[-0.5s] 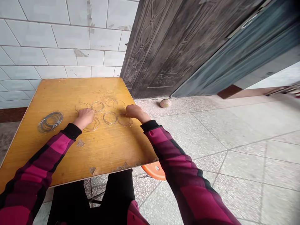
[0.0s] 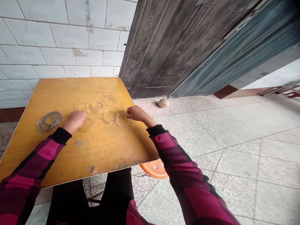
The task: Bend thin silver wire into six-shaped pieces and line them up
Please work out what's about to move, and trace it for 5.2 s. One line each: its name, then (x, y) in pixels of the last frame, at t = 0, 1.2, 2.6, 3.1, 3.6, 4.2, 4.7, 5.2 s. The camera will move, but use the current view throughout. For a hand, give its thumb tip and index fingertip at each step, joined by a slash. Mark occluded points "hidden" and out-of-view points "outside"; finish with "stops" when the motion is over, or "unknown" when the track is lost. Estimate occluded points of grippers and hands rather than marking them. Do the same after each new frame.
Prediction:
small silver wire coil: (109, 117) (109, 117) (85, 127) (50, 145) (48, 147) stops
small silver wire coil: (124, 121) (110, 122) hidden hidden hidden hidden hidden hidden
right hand: (128, 115)/(128, 115) (111, 118)/(110, 115) (98, 119)/(96, 121) (101, 114)/(100, 115) (122, 106)/(123, 105) (119, 102)/(118, 100) (112, 100)/(112, 98) (119, 100)/(121, 103)

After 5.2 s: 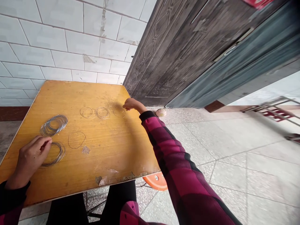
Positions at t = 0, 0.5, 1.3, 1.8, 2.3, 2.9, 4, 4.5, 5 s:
small silver wire coil: (102, 113) (102, 113) (102, 113) (102, 113) (100, 113) (109, 108) (92, 115) (74, 139) (75, 139)
thin silver wire loop: (120, 109) (117, 109) (117, 109) (101, 113) hidden hidden hidden hidden hidden
left hand: (50, 141)/(52, 141) (50, 142)/(52, 141) (50, 142)/(52, 142) (51, 142)/(52, 142) (51, 143)/(53, 142) (51, 142)/(53, 143) (49, 142)/(51, 143) (46, 142)/(50, 143) (42, 149)/(42, 142)
right hand: (125, 108)/(126, 111) (121, 107)/(119, 106) (124, 108)/(122, 107) (109, 113)/(108, 115) (103, 117)/(103, 115) (109, 113)/(108, 114) (96, 120)/(96, 119) (79, 143)/(79, 144) (78, 144)/(80, 146)

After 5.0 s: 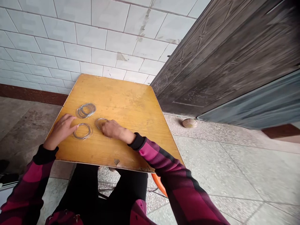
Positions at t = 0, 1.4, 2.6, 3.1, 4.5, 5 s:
small silver wire coil: (82, 131) (82, 131) (82, 113) (82, 114) hidden hidden
small silver wire coil: (101, 124) (84, 131) hidden hidden hidden hidden
loose silver wire loops: hidden hidden hidden hidden (83, 117) (91, 125)
thin silver wire piece: hidden hidden hidden hidden (92, 113) (103, 117)
left hand: (78, 125)/(78, 120) (82, 125)/(80, 127) (74, 113)/(75, 114) (77, 109)/(79, 108) (74, 111)/(71, 109) (90, 120)/(92, 116)
right hand: (103, 129)/(104, 131) (85, 135)/(86, 137) (104, 126)/(101, 125) (109, 128)/(106, 124) (97, 111)/(99, 116) (108, 114)/(108, 117)

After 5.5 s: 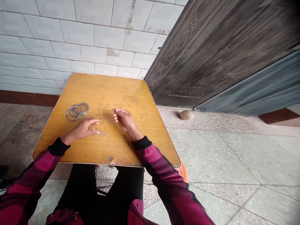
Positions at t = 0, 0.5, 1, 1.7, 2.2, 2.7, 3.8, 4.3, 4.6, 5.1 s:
loose silver wire loops: (97, 126) (95, 120) (85, 124) (87, 129) (98, 135) (79, 132) (74, 128) stops
thin silver wire piece: (107, 114) (109, 116) (105, 118) (104, 119) (108, 115) (108, 116) (110, 121) stops
left hand: (99, 130)/(100, 124) (90, 111)/(91, 114) (70, 102)/(72, 105) (86, 111)/(86, 114) (109, 158)/(112, 142) (70, 142)/(80, 137) (103, 125)/(106, 125) (99, 118)/(100, 120) stops
right hand: (114, 110)/(113, 111) (116, 110)/(116, 113) (112, 114)/(113, 115) (111, 113)/(113, 114) (116, 110)/(119, 110) (117, 111)/(117, 111) (118, 118)/(116, 123) (119, 119)/(114, 121) (118, 118)/(116, 119) (117, 117)/(117, 119)

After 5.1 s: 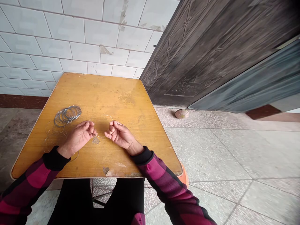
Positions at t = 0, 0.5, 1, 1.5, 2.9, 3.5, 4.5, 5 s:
thin silver wire piece: (102, 125) (99, 131) (97, 133) (95, 136) (97, 134) (101, 131) (99, 141) (102, 143)
left hand: (90, 123)/(92, 125) (89, 122)/(91, 124) (88, 120)/(87, 120) (91, 120)/(90, 121) (93, 122)/(97, 127) (98, 133)/(99, 139) (100, 134)/(95, 142) (103, 136)/(99, 143)
right hand: (111, 121)/(111, 124) (107, 126)/(106, 132) (104, 130)/(103, 136) (102, 134)/(102, 142) (103, 134)/(104, 140) (106, 135)/(109, 143) (106, 132)/(103, 128) (108, 125)/(108, 125)

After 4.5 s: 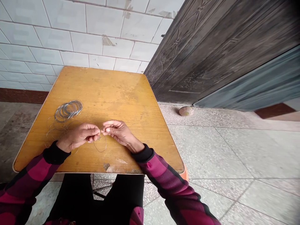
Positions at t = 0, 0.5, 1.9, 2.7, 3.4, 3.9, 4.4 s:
thin silver wire piece: (100, 137) (103, 139) (100, 132) (104, 128) (104, 125) (102, 130) (102, 135)
left hand: (101, 130)/(95, 138) (104, 132)/(99, 139) (98, 126)/(95, 133) (99, 128)/(102, 128) (99, 124)/(99, 126) (98, 124)/(99, 127) (100, 127)/(100, 133)
right hand: (107, 128)/(104, 124) (109, 121)/(109, 121) (100, 148)/(96, 128) (107, 128)/(101, 117) (107, 126)/(108, 119) (106, 125)/(104, 129) (105, 133)/(107, 138)

